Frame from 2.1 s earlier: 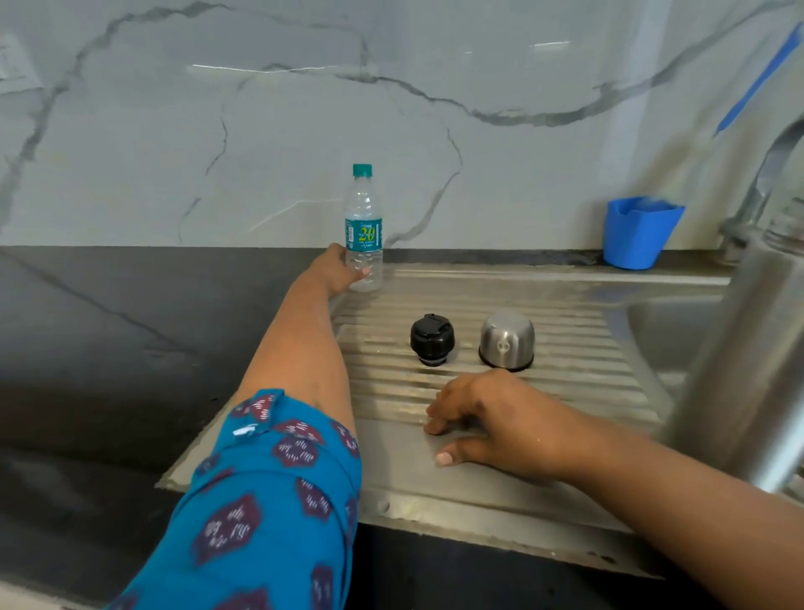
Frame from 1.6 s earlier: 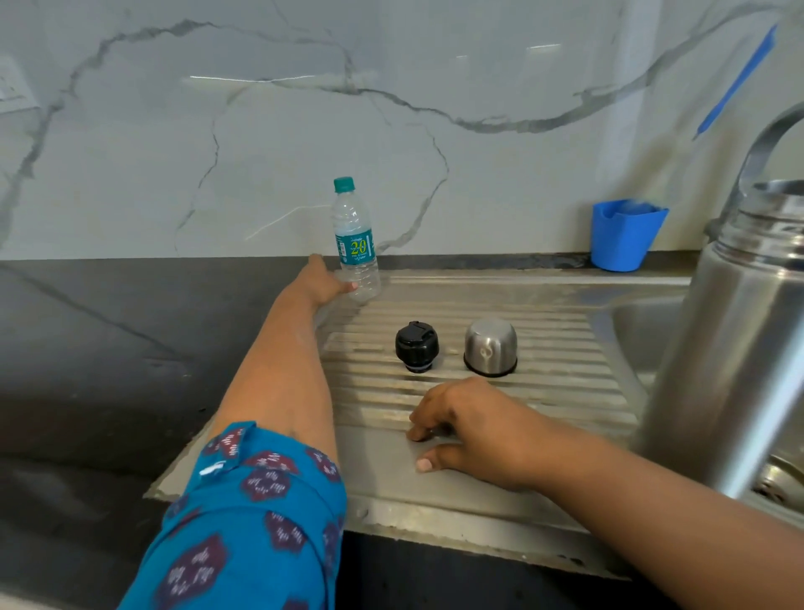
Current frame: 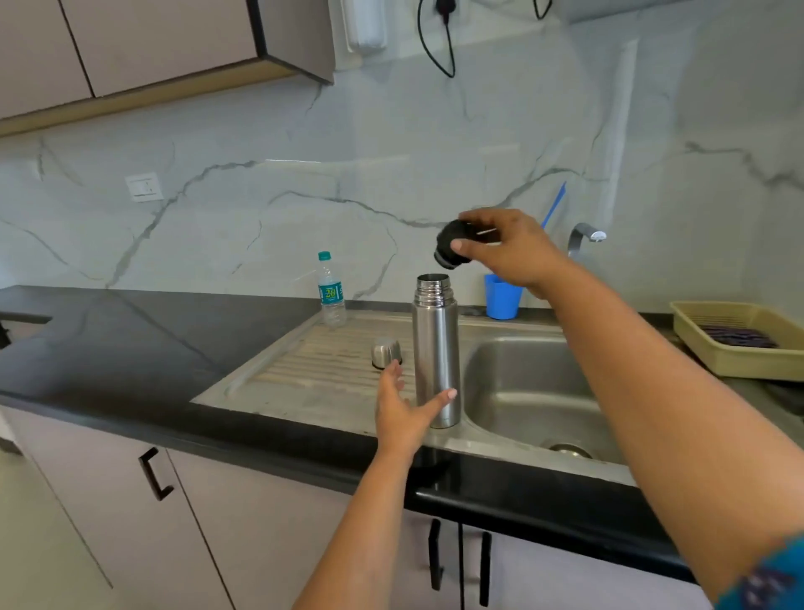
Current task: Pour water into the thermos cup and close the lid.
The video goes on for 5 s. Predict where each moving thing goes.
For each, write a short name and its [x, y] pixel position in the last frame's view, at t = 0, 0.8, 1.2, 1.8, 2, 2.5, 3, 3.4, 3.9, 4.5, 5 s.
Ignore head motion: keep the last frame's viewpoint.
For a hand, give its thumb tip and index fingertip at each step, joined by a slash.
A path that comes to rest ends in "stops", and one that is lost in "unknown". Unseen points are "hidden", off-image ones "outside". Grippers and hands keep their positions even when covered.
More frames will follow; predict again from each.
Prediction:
black thermos stopper: [455, 244] [433, 282] stops
left hand: [455, 395]/[400, 358] [456, 390]/[417, 356] [456, 390]/[417, 357] [456, 391]/[419, 357] [455, 390]/[420, 356] [457, 391]/[419, 356] [455, 390]/[419, 355] [456, 390]/[418, 356] [458, 391]/[419, 357] [455, 391]/[424, 363] [454, 392]/[425, 364]
right hand: [451, 249]/[452, 225] [420, 276]/[422, 267] [431, 268]/[417, 262] [426, 262]/[416, 265] [423, 275]/[418, 269] [436, 269]/[419, 264] [439, 265]/[427, 260] [432, 265]/[427, 260] [438, 279]/[424, 257] [435, 289]/[420, 270] [414, 283]/[432, 272]

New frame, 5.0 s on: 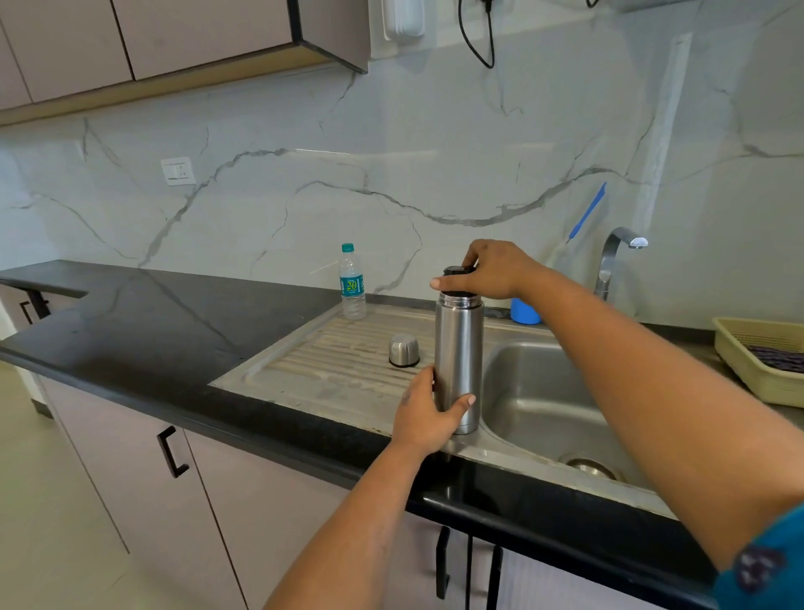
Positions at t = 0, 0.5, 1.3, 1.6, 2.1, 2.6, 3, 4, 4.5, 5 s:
steel thermos cup lid: [403, 351] [403, 351] [403, 351] [405, 349] [396, 351] [427, 391] [486, 398] [460, 282] stops
left hand: [473, 396]/[444, 365] [472, 395]/[445, 366] [401, 359]/[384, 345] [418, 355]/[388, 333] [412, 356]/[381, 337] [451, 407]/[414, 360] [516, 424]/[463, 356] [474, 390]/[440, 359] stops
right hand: [438, 280]/[457, 271] [446, 287]/[457, 266] [494, 349]/[493, 348] [493, 364]/[492, 359] [495, 348]/[495, 349] [508, 342]/[507, 340] [480, 399]/[483, 378] [451, 276]/[455, 262] [457, 245]/[450, 249] [457, 267]/[447, 247]

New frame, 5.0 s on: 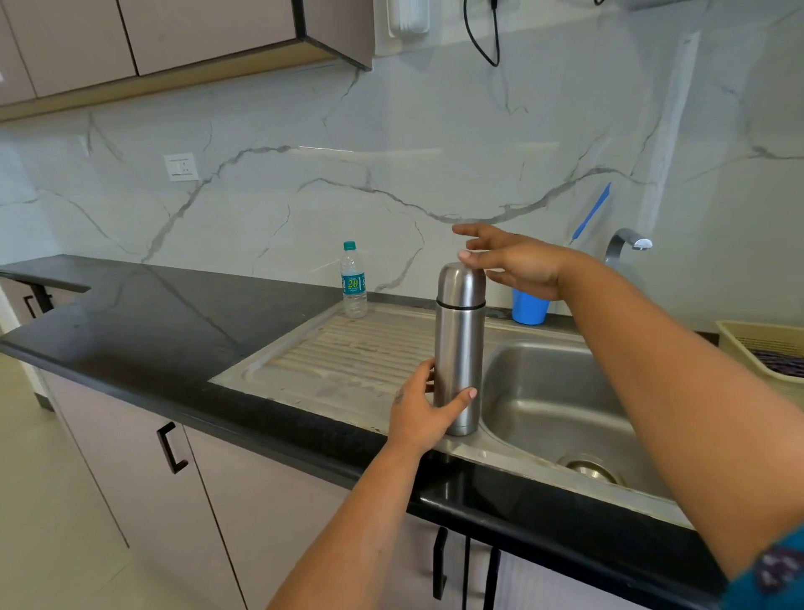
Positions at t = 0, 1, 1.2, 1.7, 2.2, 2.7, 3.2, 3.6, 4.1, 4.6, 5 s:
stainless steel thermos body: [460, 365] [460, 365] [460, 365] [460, 365] [460, 365] [460, 365] [460, 365] [459, 365] [463, 364] [460, 363] [470, 346]
left hand: [474, 391]/[442, 360] [475, 391]/[442, 360] [475, 393]/[442, 361] [476, 392]/[442, 362] [480, 398]/[446, 364] [478, 398]/[442, 364] [456, 379]/[431, 355] [454, 397]/[439, 358] [462, 382]/[446, 347] [461, 377]/[454, 352] [482, 361]/[465, 325]
right hand: [458, 267]/[448, 246] [468, 294]/[449, 257] [459, 292]/[449, 263] [458, 292]/[440, 267] [439, 288]/[446, 268] [434, 276]/[462, 273] [482, 370]/[482, 343] [449, 415]/[470, 358] [457, 415]/[467, 352] [449, 411]/[468, 353] [460, 387]/[473, 320]

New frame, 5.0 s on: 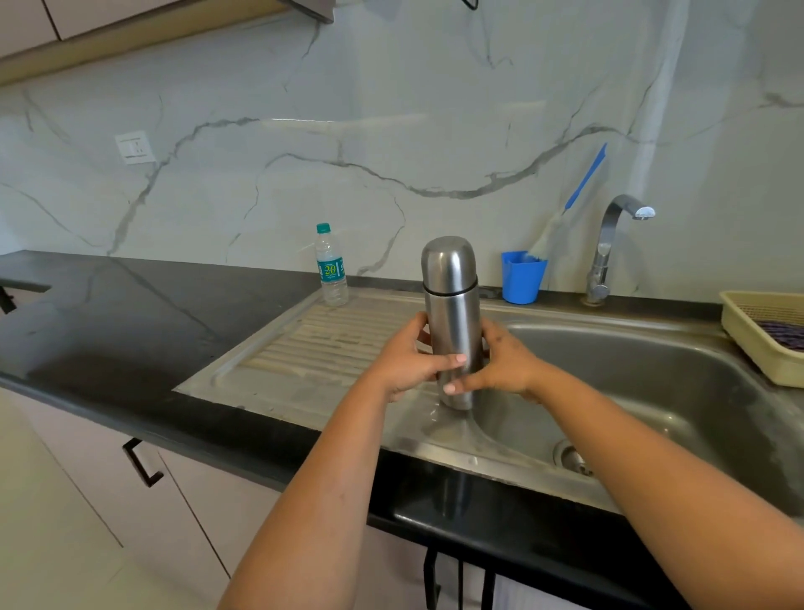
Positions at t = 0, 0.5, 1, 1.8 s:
stainless steel thermos body: [455, 343] [467, 264] [450, 254] [443, 272]
steel thermos cup lid: [448, 264] [481, 192] [452, 196] [444, 218]
left hand: [469, 357]/[450, 315] [462, 271]/[455, 235] [452, 256]/[439, 231] [442, 282]/[432, 250]
right hand: [445, 387]/[459, 310] [470, 293]/[469, 253] [453, 269]/[459, 231] [444, 289]/[456, 252]

